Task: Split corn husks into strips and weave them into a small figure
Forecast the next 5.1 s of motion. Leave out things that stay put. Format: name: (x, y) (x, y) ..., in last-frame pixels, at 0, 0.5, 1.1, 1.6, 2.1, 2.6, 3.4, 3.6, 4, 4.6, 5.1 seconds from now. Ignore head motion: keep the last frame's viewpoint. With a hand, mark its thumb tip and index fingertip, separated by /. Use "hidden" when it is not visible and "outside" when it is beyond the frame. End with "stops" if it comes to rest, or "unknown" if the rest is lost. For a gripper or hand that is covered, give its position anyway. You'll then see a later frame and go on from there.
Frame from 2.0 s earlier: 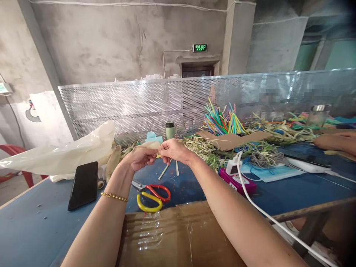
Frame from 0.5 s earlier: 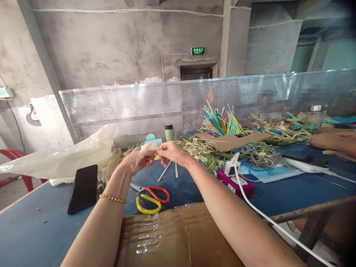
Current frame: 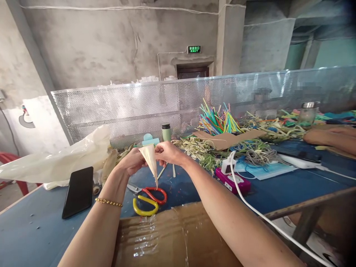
pale corn husk: (149, 157) (141, 157) (145, 163) (151, 136) (153, 135) (154, 135) (144, 141) (118, 133) (140, 140) (162, 134) (163, 141)
left hand: (156, 156)/(155, 157) (153, 158)/(150, 156) (153, 154)/(150, 157) (154, 143)/(148, 153) (154, 143)/(149, 154) (153, 144)/(147, 150) (135, 149)/(125, 155) (119, 146)/(109, 150) (137, 147)/(130, 151) (156, 144)/(153, 155) (158, 144)/(154, 153)
right hand: (153, 158)/(155, 158) (154, 158)/(156, 157) (153, 154)/(155, 156) (152, 152)/(154, 150) (152, 149)/(154, 151) (153, 145)/(156, 151) (182, 139)/(182, 143) unknown

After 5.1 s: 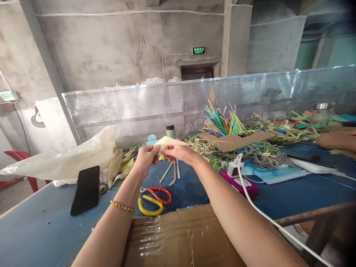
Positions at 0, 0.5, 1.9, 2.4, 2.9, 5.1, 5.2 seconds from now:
pale corn husk: (169, 142) (162, 156) (157, 149) (147, 158) (150, 141) (126, 172) (122, 175)
left hand: (163, 145)/(160, 154) (161, 157)/(160, 160) (158, 157)/(158, 157) (160, 157)/(156, 159) (159, 148)/(154, 156) (133, 158)/(132, 159) (148, 161)/(148, 164)
right hand: (161, 151)/(165, 155) (160, 155)/(164, 156) (160, 155)/(162, 154) (160, 156)/(158, 158) (159, 154)/(159, 156) (180, 170)/(185, 176) (179, 167)/(185, 173)

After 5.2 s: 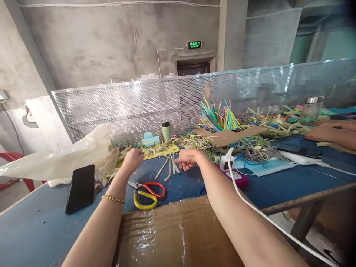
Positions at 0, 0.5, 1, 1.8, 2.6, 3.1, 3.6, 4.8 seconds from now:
bunch of thin corn husk strips: (169, 167) (171, 163) (168, 154) (162, 144) (156, 143) (154, 150) (153, 156) (141, 145)
left hand: (143, 158)/(143, 160) (165, 174)/(164, 170) (161, 168)/(159, 171) (164, 157)/(164, 159) (164, 158)/(164, 158) (165, 162)/(163, 162) (165, 163)/(164, 163) (154, 152)/(153, 159)
right hand: (175, 163)/(180, 168) (172, 168)/(174, 167) (169, 158)/(172, 158) (159, 155)/(162, 156) (155, 149)/(161, 152) (157, 157)/(160, 157) (163, 166)/(166, 165) (186, 171)/(189, 170)

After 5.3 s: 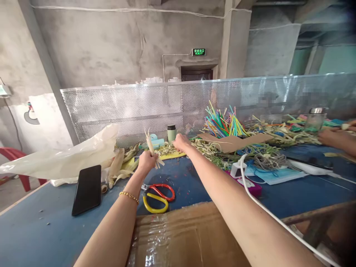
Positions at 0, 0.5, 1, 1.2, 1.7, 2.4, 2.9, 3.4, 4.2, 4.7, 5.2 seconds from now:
bunch of thin corn husk strips: (151, 148) (156, 148) (157, 144) (157, 142) (157, 138) (151, 138) (153, 137) (153, 137) (157, 136) (161, 137) (172, 150)
left hand: (157, 155)/(156, 162) (168, 153)/(165, 160) (170, 152)/(168, 156) (169, 150)/(167, 155) (166, 145)/(168, 147) (158, 143)/(160, 145) (160, 143)/(163, 145) (160, 143)/(164, 146) (167, 147)/(168, 150) (169, 151)/(168, 157) (177, 166)/(174, 171)
right hand: (172, 144)/(173, 147) (168, 159)/(171, 160) (163, 162)/(169, 163) (162, 160)/(169, 162) (162, 156)/(167, 160) (165, 155)/(167, 160) (161, 157)/(164, 161) (161, 157)/(164, 159) (161, 158)/(167, 162) (166, 150)/(172, 156) (170, 146)/(177, 149)

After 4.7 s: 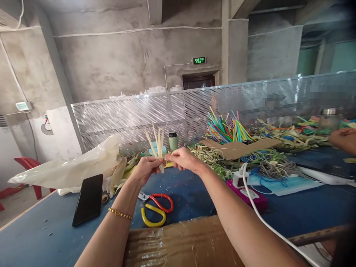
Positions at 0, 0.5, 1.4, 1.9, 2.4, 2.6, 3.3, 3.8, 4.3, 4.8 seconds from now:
bunch of thin corn husk strips: (157, 147) (168, 160) (170, 162) (173, 159) (161, 151) (170, 154) (170, 162) (164, 174) (161, 167) (164, 155)
left hand: (166, 160)/(165, 166) (174, 176)/(172, 181) (168, 180)/(165, 184) (173, 174)/(171, 182) (167, 165)/(166, 172) (170, 172)/(170, 182) (170, 176)/(166, 186) (173, 168)/(173, 169) (171, 158)/(169, 165) (166, 158)/(167, 163)
right hand: (163, 159)/(170, 165) (165, 156)/(173, 158) (171, 152)/(175, 154) (175, 149)/(179, 152) (171, 160)/(171, 162) (165, 160)/(165, 161) (169, 154)/(174, 159) (162, 156)/(169, 162) (161, 153)/(169, 160) (176, 139)/(176, 144)

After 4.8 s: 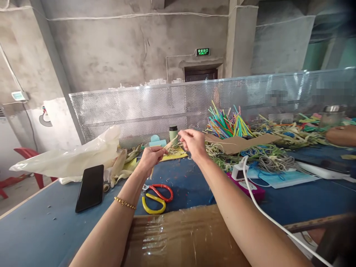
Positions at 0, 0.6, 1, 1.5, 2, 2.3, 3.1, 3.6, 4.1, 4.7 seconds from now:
right hand: (178, 131)/(178, 136) (168, 154)/(166, 159) (171, 153)/(171, 157) (173, 154)/(174, 159) (168, 148)/(167, 151) (168, 152)/(168, 155) (169, 152)/(169, 154) unknown

